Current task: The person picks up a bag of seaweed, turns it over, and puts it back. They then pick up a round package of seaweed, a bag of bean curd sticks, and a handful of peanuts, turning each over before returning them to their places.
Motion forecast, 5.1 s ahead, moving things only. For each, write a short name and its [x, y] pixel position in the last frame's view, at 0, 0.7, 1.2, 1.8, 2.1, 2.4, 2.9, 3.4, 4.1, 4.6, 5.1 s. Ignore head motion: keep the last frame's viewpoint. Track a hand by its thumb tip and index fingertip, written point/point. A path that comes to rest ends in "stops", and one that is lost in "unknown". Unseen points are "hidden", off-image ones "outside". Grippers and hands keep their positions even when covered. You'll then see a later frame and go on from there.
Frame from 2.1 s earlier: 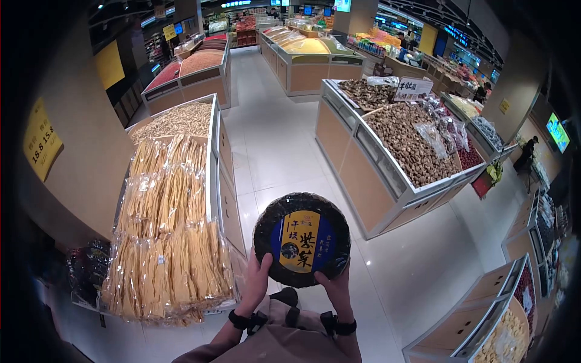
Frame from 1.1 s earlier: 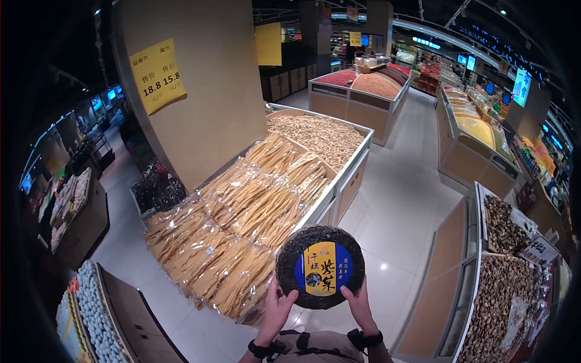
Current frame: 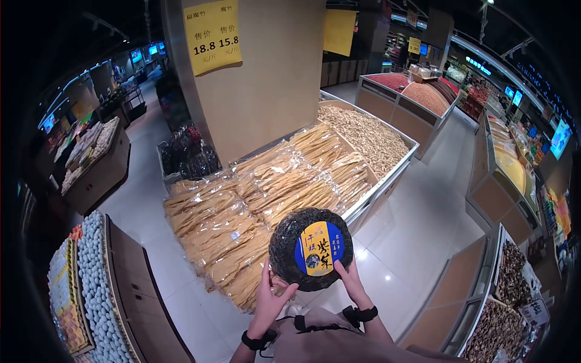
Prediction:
round seaweed package with blue and yellow label: [311, 249] [296, 237] [320, 219] [390, 203] [403, 206] [403, 200] [401, 172] [366, 160] [334, 147] [332, 156] [332, 155]
left hand: [294, 288]/[268, 259] [280, 270]/[253, 246] [304, 240]/[284, 224] [376, 208]/[364, 205] [390, 214]/[380, 206] [389, 203]/[379, 197] [386, 173]/[378, 167] [359, 164]/[347, 161] [342, 153]/[326, 153] [350, 163]/[331, 165] [349, 184]/[337, 186]
right hand: [335, 261]/[343, 246] [318, 252]/[329, 234] [342, 233]/[352, 213] [407, 222]/[416, 206] [420, 225]/[426, 210] [418, 220]/[425, 206] [415, 190]/[419, 181] [384, 167]/[385, 158] [354, 143]/[349, 139] [358, 156]/[352, 153] [360, 162]/[355, 165]

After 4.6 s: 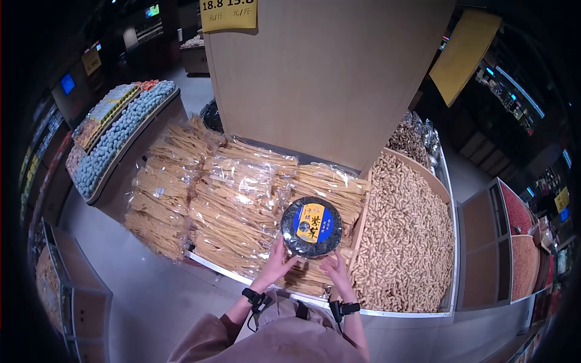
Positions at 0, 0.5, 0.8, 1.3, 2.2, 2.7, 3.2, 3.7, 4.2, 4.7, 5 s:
clear bag of bean curd sticks: [156, 215] [156, 215] [156, 215] [156, 215] [158, 208] [146, 204] [151, 207] [156, 209] [159, 209] [166, 219] [166, 220]
left hand: [297, 258]/[279, 234] [267, 272]/[261, 257] [240, 259]/[235, 245] [164, 223]/[161, 216] [165, 207]/[158, 214] [150, 205]/[145, 205] [143, 218]/[147, 208] [128, 212]/[141, 205] [133, 215]/[137, 201] [122, 218]/[134, 203] [127, 214]/[135, 203]
right hand: [324, 262]/[336, 250] [309, 270]/[308, 265] [283, 261]/[284, 255] [246, 241]/[250, 238] [204, 243]/[208, 238] [188, 231]/[193, 225] [183, 227]/[198, 212] [191, 229]/[207, 213] [195, 228]/[212, 223] [208, 241]/[227, 235] [230, 242]/[236, 236]

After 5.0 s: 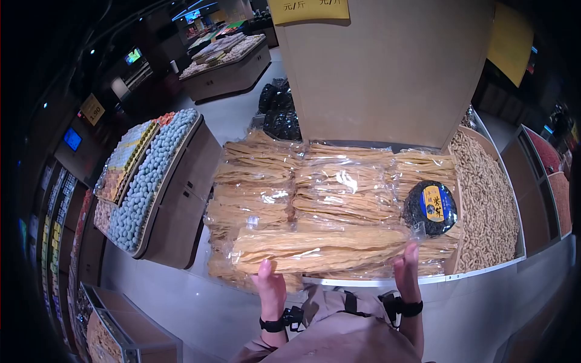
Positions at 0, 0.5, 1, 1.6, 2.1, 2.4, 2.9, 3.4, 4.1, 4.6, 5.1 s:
clear bag of bean curd sticks: [321, 250] [318, 252] [310, 252] [314, 247] [321, 241] [324, 243] [328, 240] [322, 240] [327, 232] [317, 235] [310, 240]
left hand: [262, 263]/[258, 244] [274, 258]/[256, 241] [269, 256]/[251, 241] [269, 263]/[256, 245] [290, 261]/[263, 239] [291, 261]/[264, 242] [295, 255]/[267, 242] [293, 255]/[260, 247] [294, 255]/[267, 247] [287, 256]/[265, 243] [271, 256]/[264, 243]
right hand: [409, 242]/[403, 236] [397, 236]/[393, 236] [380, 244]/[382, 238] [383, 241]/[384, 238] [391, 240]/[392, 237] [394, 241]/[395, 236] [390, 243]/[398, 232] [399, 231]/[397, 223] [394, 233]/[395, 223] [384, 239]/[388, 229] [378, 247]/[385, 235]

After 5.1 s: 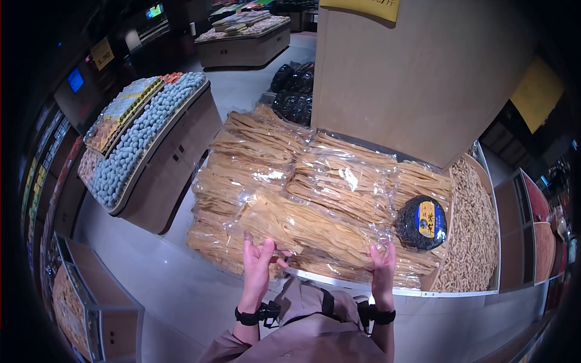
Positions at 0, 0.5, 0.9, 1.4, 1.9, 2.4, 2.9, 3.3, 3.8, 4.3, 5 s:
clear bag of bean curd sticks: [311, 230] [318, 229] [313, 229] [318, 228] [339, 230] [345, 225] [296, 226] [275, 233] [224, 236] [203, 218] [299, 222]
left hand: [267, 239]/[259, 223] [277, 236]/[287, 243] [274, 238]/[282, 242] [272, 237]/[267, 228] [263, 227]/[265, 228] [266, 224]/[271, 226] [274, 228]/[266, 229] [264, 239]/[255, 238] [220, 240]/[203, 241] [197, 219]/[178, 213] [260, 228]/[251, 222]
right hand: [372, 250]/[380, 240] [380, 252]/[391, 239] [381, 249]/[392, 238] [374, 259]/[394, 241] [377, 264]/[390, 243] [374, 262]/[383, 252] [369, 253]/[379, 238] [348, 259]/[356, 249] [311, 267]/[313, 257] [284, 247]/[280, 241] [364, 248]/[365, 246]

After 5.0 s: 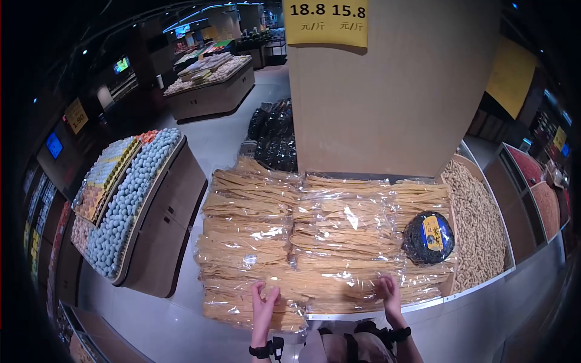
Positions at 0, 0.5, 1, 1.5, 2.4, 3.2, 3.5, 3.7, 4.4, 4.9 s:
clear bag of bean curd sticks: [320, 285] [358, 296] [362, 302] [310, 289] [256, 293] stops
clear bag of bean curd sticks with white sticker: [246, 258] [246, 258] [246, 258] [246, 258] [245, 257] [231, 246] [268, 267] [291, 262] [357, 257] [421, 248]
left hand: [276, 289]/[265, 285] [339, 307]/[324, 287] [344, 313]/[338, 294] [267, 291]/[248, 276] [221, 265]/[227, 248] [258, 283]/[244, 266] [309, 292]/[291, 262] [331, 287]/[315, 260] [398, 273]/[364, 254] [444, 262]/[425, 250]
right hand: [381, 281]/[381, 278] [413, 296]/[414, 289] [413, 297]/[415, 288] [366, 290]/[366, 273] [316, 303]/[317, 290] [315, 306]/[311, 290] [341, 307]/[333, 284] [359, 305]/[359, 277] [419, 296]/[440, 260] [470, 274]/[479, 252]

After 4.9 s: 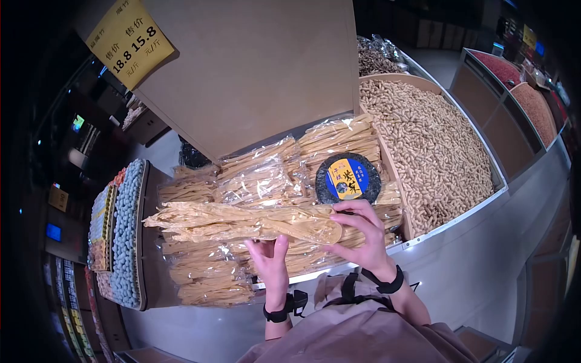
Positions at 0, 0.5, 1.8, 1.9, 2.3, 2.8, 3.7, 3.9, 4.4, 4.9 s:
clear bag of bean curd sticks with white sticker: [247, 223] [274, 233] [266, 255] [263, 257] [268, 250] [270, 252] [284, 254] [283, 247] [283, 250] [283, 258]
left hand: [283, 235]/[258, 223] [314, 243]/[285, 227] [298, 263]/[270, 250] [302, 263]/[272, 250] [311, 258]/[272, 244] [305, 260]/[274, 236] [310, 266]/[264, 238] [303, 261]/[264, 240] [306, 266]/[258, 237] [320, 266]/[264, 241]
right hand: [325, 248]/[331, 218] [361, 247]/[368, 218] [362, 269]/[348, 222] [357, 269]/[345, 224] [357, 276]/[338, 233] [349, 267]/[339, 235] [365, 261]/[356, 208] [358, 257]/[358, 205] [361, 258]/[353, 209] [355, 262]/[357, 214]

